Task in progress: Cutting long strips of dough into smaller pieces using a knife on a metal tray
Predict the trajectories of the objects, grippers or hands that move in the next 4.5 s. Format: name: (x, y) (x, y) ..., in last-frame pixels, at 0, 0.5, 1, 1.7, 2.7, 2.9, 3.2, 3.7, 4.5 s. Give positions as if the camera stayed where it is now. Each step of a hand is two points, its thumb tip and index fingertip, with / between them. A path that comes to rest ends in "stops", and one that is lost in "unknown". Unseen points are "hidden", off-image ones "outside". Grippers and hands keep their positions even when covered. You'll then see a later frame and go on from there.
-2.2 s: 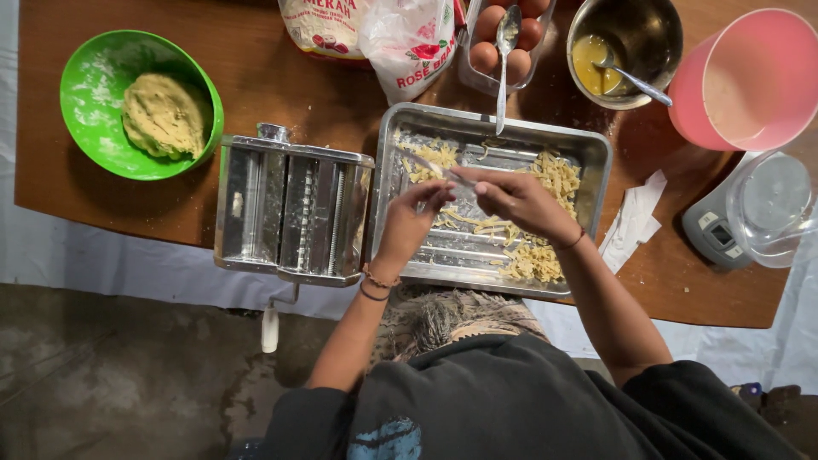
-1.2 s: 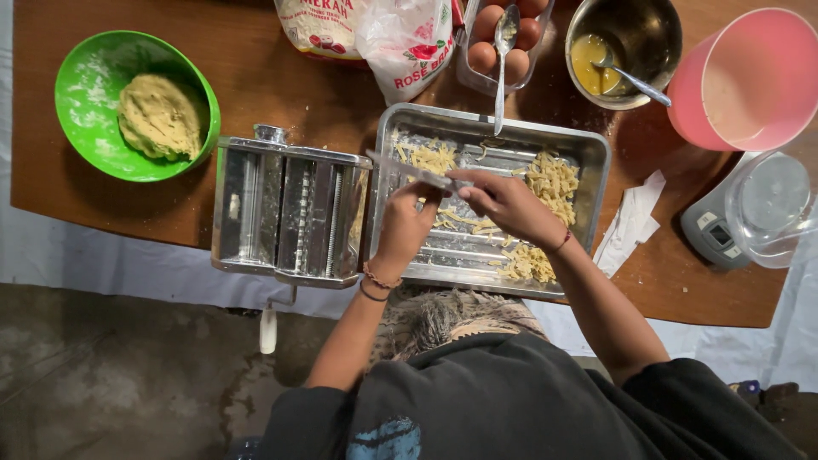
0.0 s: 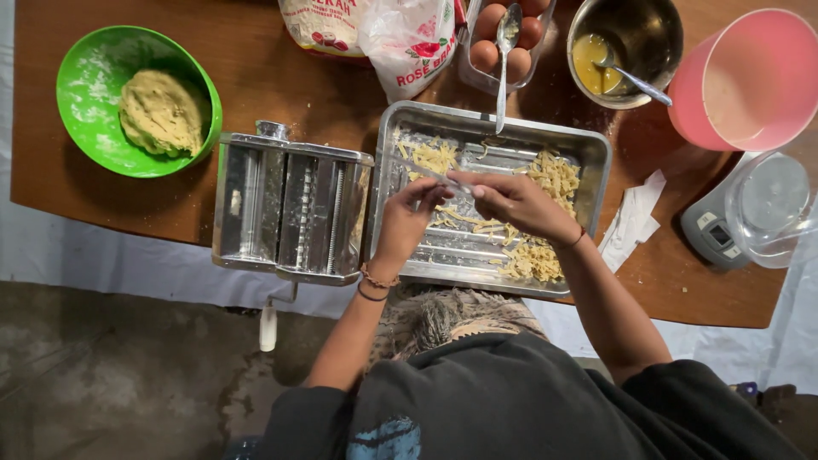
kitchen knife: (442, 179) (432, 193) (446, 163) (427, 184) (432, 189) (435, 183) (443, 172) (455, 190) (449, 184)
left hand: (447, 187)/(450, 186) (449, 198)/(451, 188) (457, 195)/(460, 188) (447, 201)/(442, 194) (445, 193)/(449, 185) (457, 193)/(455, 191) (459, 195)/(462, 184) (457, 193)/(458, 175) (466, 203)/(466, 200)
right hand: (473, 188)/(451, 178) (460, 203)/(439, 186) (480, 180)/(461, 164) (457, 194)/(447, 170) (463, 197)/(446, 186) (468, 190)/(450, 178) (477, 184)/(458, 170) (480, 198)/(463, 166) (487, 193)/(464, 180)

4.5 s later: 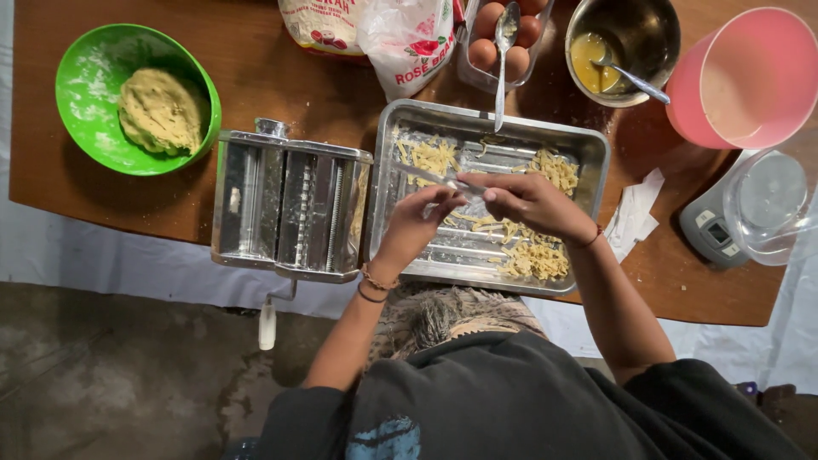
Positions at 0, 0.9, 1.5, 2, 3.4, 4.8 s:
kitchen knife: (447, 181) (430, 184) (434, 155) (427, 179) (433, 190) (431, 190)
thin dough strip: (429, 208) (422, 201) (414, 193) (414, 195) (421, 204) (423, 205)
left hand: (465, 201)/(465, 198) (451, 197)/(446, 194) (447, 181)/(453, 174) (447, 184)/(447, 183) (456, 195)/(457, 186) (453, 200)/(450, 190)
right hand: (486, 190)/(463, 178) (459, 196)/(448, 172) (468, 170)/(450, 152) (456, 189)/(438, 175) (470, 197)/(450, 182) (463, 196)/(451, 173)

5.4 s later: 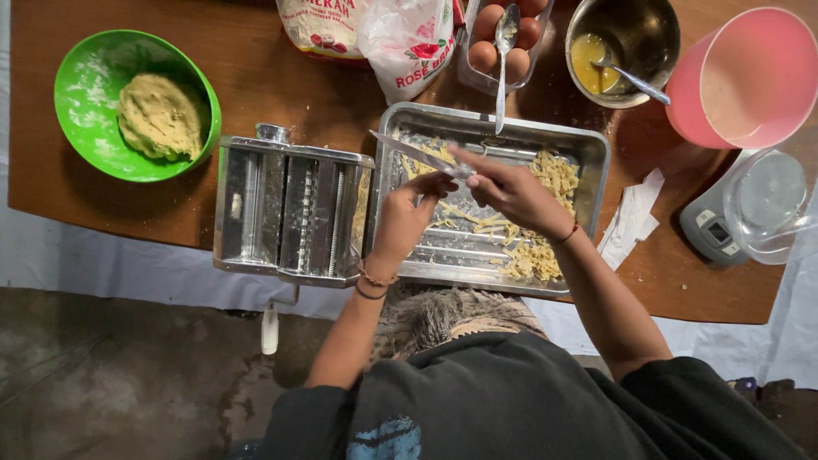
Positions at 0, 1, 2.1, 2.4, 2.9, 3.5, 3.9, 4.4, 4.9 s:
kitchen knife: (432, 161) (440, 188) (462, 193) (465, 197) (475, 195) (462, 190) (468, 169) (491, 178) (487, 175)
thin dough strip: hidden (429, 203) hidden hidden hidden hidden (470, 190) (471, 195) (473, 199)
left hand: (443, 192)/(452, 188) (470, 192)/(454, 213) (465, 211)/(461, 202) (462, 209)/(457, 185) (439, 204)/(433, 189) (474, 212)/(476, 205) (472, 213)/(476, 198) stops
right hand: (468, 180)/(451, 148) (477, 196)/(457, 180) (500, 207)/(475, 186) (505, 209)/(479, 189) (516, 210)/(492, 191) (502, 207)/(479, 194) (505, 184)/(481, 168) (516, 182)/(492, 214) (517, 182)/(491, 204)

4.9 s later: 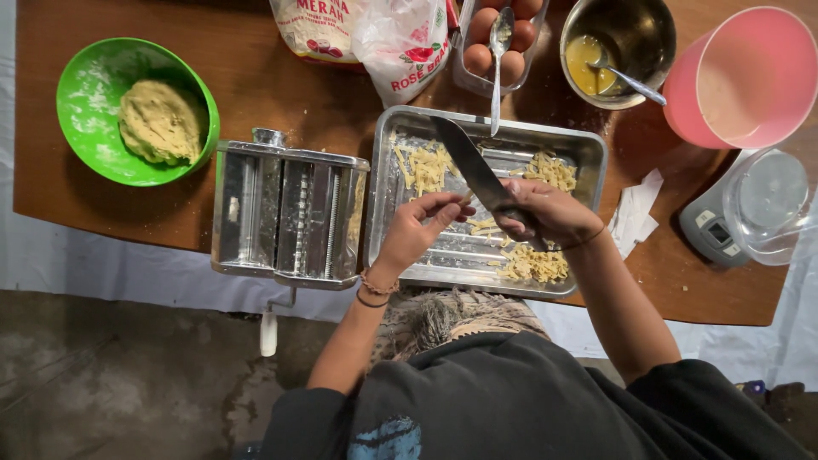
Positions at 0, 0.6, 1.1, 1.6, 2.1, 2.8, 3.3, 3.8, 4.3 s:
kitchen knife: (481, 176) (465, 213) (461, 200) (443, 232) (443, 244) (457, 235) (464, 252) (466, 261) (477, 264)
thin dough strip: (465, 199) (458, 204) (466, 211) (456, 212) (458, 217) (459, 221) (463, 238) stops
left hand: (463, 208)/(468, 199) (454, 206)/(460, 205) (458, 214)/(464, 209) (458, 207)/(463, 195) (462, 208)/(462, 199) (456, 214)/(465, 209) (464, 226)/(466, 221) (460, 226)/(464, 223) (449, 218)/(457, 218)
right hand: (509, 183)/(484, 205) (494, 216)/(463, 215) (504, 212)/(472, 203) (484, 243)/(457, 227) (486, 250)/(457, 234) (502, 237)/(470, 222) (501, 252)/(466, 239) (501, 260)/(463, 245) (512, 265)/(475, 251)

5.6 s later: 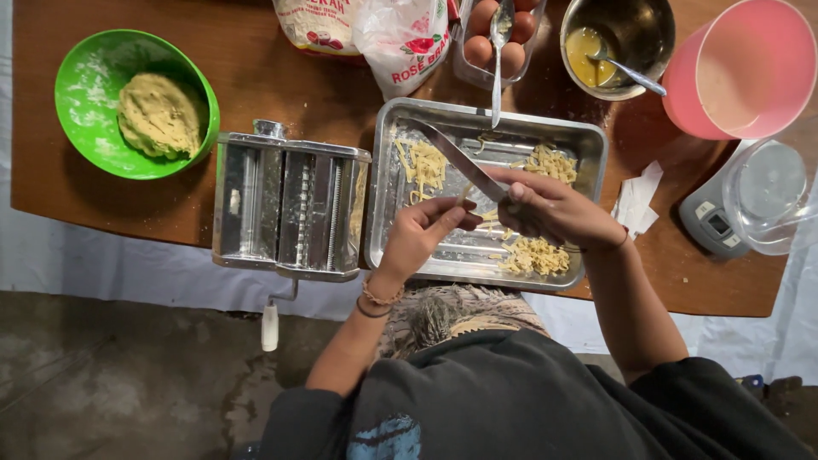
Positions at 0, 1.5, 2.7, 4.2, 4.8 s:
kitchen knife: (473, 172) (457, 184) (456, 160) (458, 171) (440, 178)
thin dough strip: (464, 194) (451, 189) hidden hidden (426, 179)
left hand: (462, 211)/(473, 203) (454, 205)/(464, 193) (461, 179)/(459, 178) (425, 170)/(448, 174) (396, 171)/(440, 178)
right hand: (514, 186)/(478, 166) (497, 189)/(476, 178) (485, 170)/(465, 150) (478, 181)/(457, 164) (476, 191)/(453, 165)

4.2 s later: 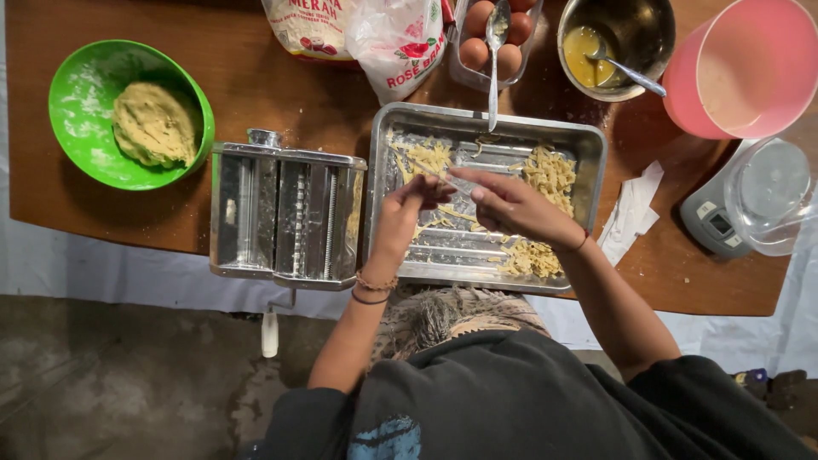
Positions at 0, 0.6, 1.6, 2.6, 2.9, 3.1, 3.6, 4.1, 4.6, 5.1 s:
kitchen knife: (452, 180) (435, 188) (434, 199) (476, 146) (495, 147) (495, 156) (491, 167) (471, 190) (451, 187) (441, 204)
thin dough strip: hidden (422, 187) (441, 190) hidden hidden hidden hidden hidden hidden hidden
thin dough strip: hidden hidden hidden hidden hidden hidden hidden (414, 208) (434, 202) (434, 197)
left hand: (419, 180)/(443, 182) (390, 181)/(436, 186) (441, 217)/(441, 194) (420, 168)/(423, 156) (431, 200)/(414, 200) (429, 203)/(415, 203) (424, 201)/(415, 200) (434, 193)/(429, 190) (445, 205)/(436, 184) (449, 206)/(431, 177)
right hand: (473, 191)/(452, 173) (471, 201)/(447, 175) (470, 208)/(451, 184) (519, 174)/(495, 156) (539, 176)/(515, 159) (537, 186)/(513, 170) (537, 191)/(516, 180) (506, 201)/(481, 196) (484, 204)/(461, 188) (475, 211)/(455, 184)

